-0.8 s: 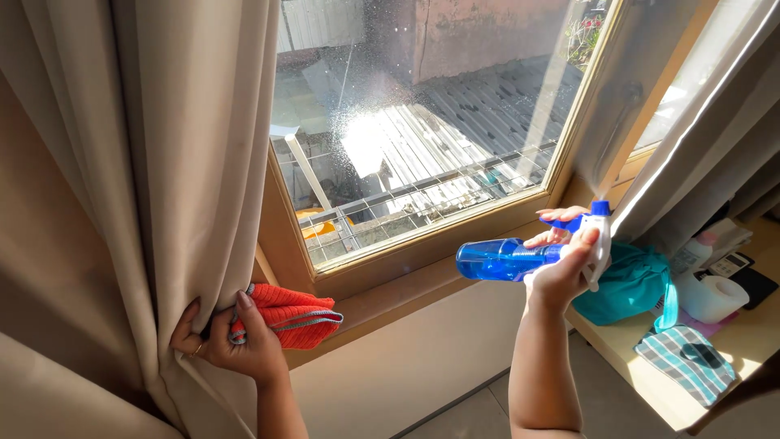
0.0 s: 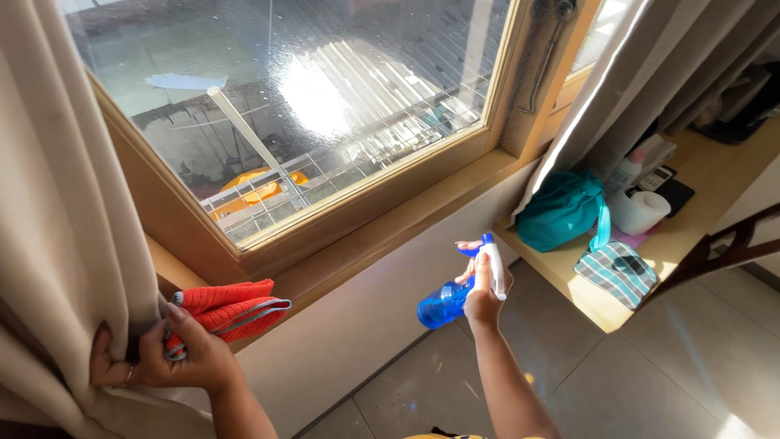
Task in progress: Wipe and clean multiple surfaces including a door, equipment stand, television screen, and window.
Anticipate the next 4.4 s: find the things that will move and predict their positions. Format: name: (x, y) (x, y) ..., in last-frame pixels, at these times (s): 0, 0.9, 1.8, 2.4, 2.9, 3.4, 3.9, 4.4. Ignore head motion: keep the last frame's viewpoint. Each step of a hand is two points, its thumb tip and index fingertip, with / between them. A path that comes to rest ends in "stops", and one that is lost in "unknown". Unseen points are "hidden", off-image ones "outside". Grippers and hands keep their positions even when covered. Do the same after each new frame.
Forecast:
blue spray bottle: (456, 294) (592, 255) (580, 253) (580, 253) (580, 253) (580, 253) hidden hidden
red cleaning cloth: (227, 312) (300, 285) (323, 278) (369, 145) outside (412, 102) (308, 180) outside
beige pleated curtain: (63, 232) (345, 362) (133, 271) (1, 284) (11, 175) (35, 272) (8, 386) outside
left hand: (164, 306)/(176, 326) (259, 292)/(256, 289) (292, 261)/(294, 275) (198, 347)/(162, 321) (232, 317)/(193, 299) (235, 320)/(207, 301) (246, 322)/(221, 308) (249, 322)/(224, 308)
right hand: (483, 252)/(466, 249) (593, 228)/(609, 229) (450, 276)/(460, 254) (369, 154)/(379, 142) outside (375, 140)/(372, 108) (312, 210)/(278, 205) outside

